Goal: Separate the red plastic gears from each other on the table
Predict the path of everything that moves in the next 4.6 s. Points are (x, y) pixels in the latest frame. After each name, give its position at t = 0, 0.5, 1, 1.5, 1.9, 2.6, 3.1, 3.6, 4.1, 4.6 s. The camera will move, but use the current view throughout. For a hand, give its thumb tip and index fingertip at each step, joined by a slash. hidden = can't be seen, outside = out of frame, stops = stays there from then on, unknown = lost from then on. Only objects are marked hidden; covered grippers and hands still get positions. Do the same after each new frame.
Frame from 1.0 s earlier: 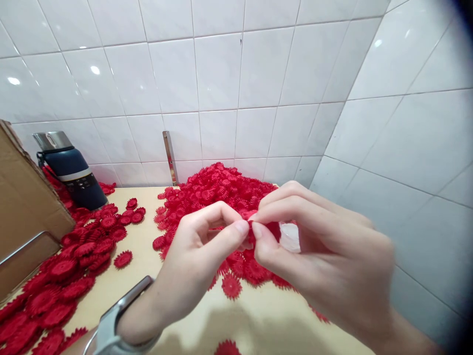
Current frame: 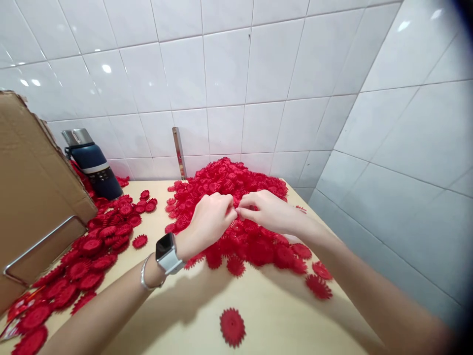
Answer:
stack of red gears: (232, 326) (232, 326) (237, 302) (236, 290) (239, 298) (235, 279) (235, 279) (240, 285) stops
left hand: (233, 208)/(231, 218) (207, 190)/(205, 193) (225, 266)/(229, 265) (229, 292)/(233, 300) (239, 308)/(238, 302) (233, 288)/(235, 282) (237, 293)/(237, 285) (238, 296)/(239, 289) (237, 292)/(237, 286) (239, 299)/(236, 291)
right hand: (240, 211)/(252, 223) (260, 191)/(276, 205) (238, 319)/(237, 318) (240, 290)/(236, 292) (243, 292)/(242, 288) (242, 281)/(244, 281) (240, 297)/(237, 297) (239, 287)/(243, 296) (238, 292)/(240, 296) (239, 296)/(240, 302)

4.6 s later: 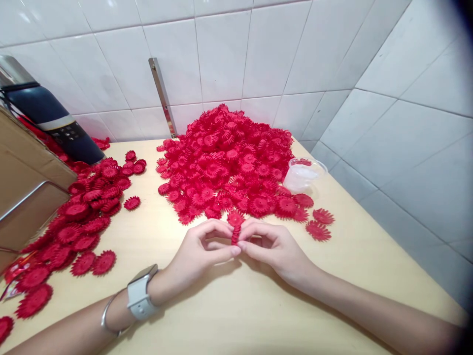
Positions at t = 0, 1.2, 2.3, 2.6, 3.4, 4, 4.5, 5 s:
stack of red gears: (236, 235) (236, 236) (239, 239) (239, 238) (239, 245) (235, 244) (231, 235) (239, 242)
thin red gear: hidden hidden hidden hidden hidden (256, 258) (267, 274) hidden
left hand: (240, 248)/(236, 241) (231, 237)/(235, 238) (240, 244)/(245, 241) (239, 246)/(243, 241) (237, 245)/(241, 250) (227, 242)/(233, 253) (223, 235)/(230, 244) (243, 255)/(244, 242)
right hand: (239, 245)/(241, 250) (245, 249)/(238, 249) (239, 240)/(243, 247) (238, 241)/(241, 247) (243, 252)/(247, 255) (274, 280)/(277, 273) (277, 293)/(286, 283) (241, 253)/(250, 258)

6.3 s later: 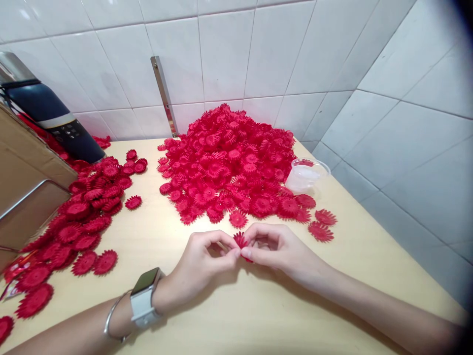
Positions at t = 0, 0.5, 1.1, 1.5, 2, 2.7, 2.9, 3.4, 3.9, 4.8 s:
stack of red gears: (241, 244) (244, 244) (242, 236) (242, 233) (246, 244) (246, 245) (246, 244) (242, 239) (237, 240) (234, 239)
left hand: (241, 253)/(243, 258) (229, 232)/(230, 240) (222, 221)/(218, 202) (243, 247)/(243, 230) (249, 256)/(252, 236) (248, 256)/(253, 237) (248, 254)/(252, 237) (246, 253)/(242, 253) (227, 237)/(230, 246) (228, 239)/(236, 246)
right hand: (241, 254)/(244, 253) (266, 208)/(270, 214) (252, 245)/(245, 250) (262, 250)/(249, 251) (250, 243)/(251, 251) (248, 239)/(251, 250) (248, 239)/(249, 250) (243, 248)/(249, 255) (262, 222)/(275, 231) (261, 227)/(257, 212)

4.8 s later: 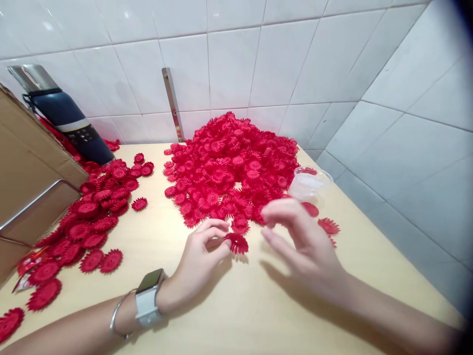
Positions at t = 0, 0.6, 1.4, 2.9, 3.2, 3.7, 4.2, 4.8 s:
stack of red gears: (236, 243) (250, 253) (249, 251) stops
left hand: (231, 242)/(238, 250) (246, 252)/(254, 259) (247, 252)/(256, 255) (241, 251)/(248, 253) (244, 253)/(249, 256) stops
right hand: (263, 232)/(260, 217) (245, 247)/(253, 254) (247, 252)/(250, 250) (246, 249)/(249, 255) (246, 252)/(250, 259) stops

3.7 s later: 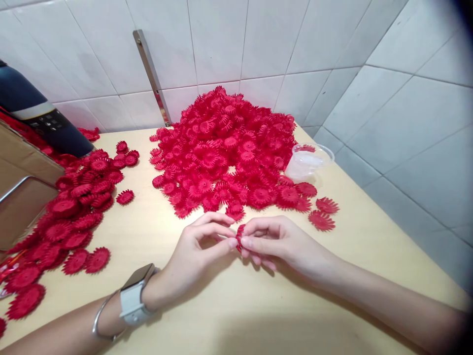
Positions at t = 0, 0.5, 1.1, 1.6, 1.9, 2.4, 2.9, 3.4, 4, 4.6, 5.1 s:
stack of red gears: (240, 238) (240, 238) (241, 238) (241, 239) (241, 240) (239, 241) (245, 253) (243, 254) (242, 264) (243, 263) (243, 237)
left hand: (239, 241)/(243, 245) (238, 240)/(245, 245) (239, 243)/(244, 246) (239, 244)/(243, 248) (241, 248)/(243, 252) (241, 248)/(241, 255) (230, 245)/(238, 252) (229, 244)/(234, 252) (222, 245)/(228, 253) (224, 245)/(227, 255) (223, 238)/(231, 246)
right hand: (240, 242)/(241, 250) (239, 243)/(242, 251) (239, 245)/(243, 251) (240, 245)/(243, 253) (241, 250)/(244, 255) (245, 252)/(251, 257) (248, 254)/(253, 259) (242, 249)/(248, 261) (272, 281)/(290, 297) (270, 272)/(293, 299) (246, 232)/(254, 245)

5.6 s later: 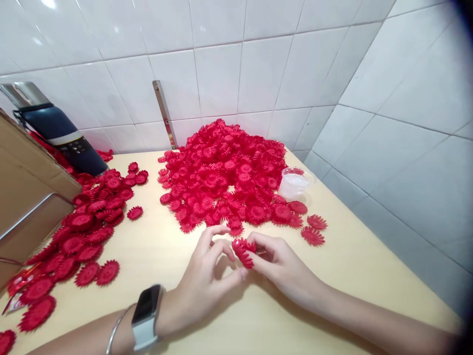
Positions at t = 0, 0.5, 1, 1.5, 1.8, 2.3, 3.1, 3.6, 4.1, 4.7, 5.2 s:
stack of red gears: (243, 252) (244, 251) (240, 253) (246, 266) (243, 273) (231, 257) (226, 257) (226, 257) (226, 257) (232, 242) (236, 252)
thin red gear: hidden hidden hidden hidden (267, 269) (256, 230) (245, 262) (252, 266) (257, 215) hidden hidden
left hand: (245, 273)/(241, 264) (243, 269)/(248, 265) (235, 257)/(247, 270) (239, 271)/(250, 285) (243, 275)/(249, 295) (236, 269)/(229, 278) (234, 258)/(241, 268) (240, 265)/(242, 259) (218, 234)/(219, 245) (217, 230)/(214, 223) (231, 245)/(228, 235)
right hand: (238, 251)/(245, 263) (236, 251)/(243, 271) (234, 254)/(243, 274) (249, 272)/(266, 282) (270, 277)/(286, 278) (257, 234)/(255, 239) (245, 258)/(259, 279) (239, 257)/(252, 283) (263, 225)/(270, 241) (246, 259)/(241, 267) (248, 254)/(243, 250)

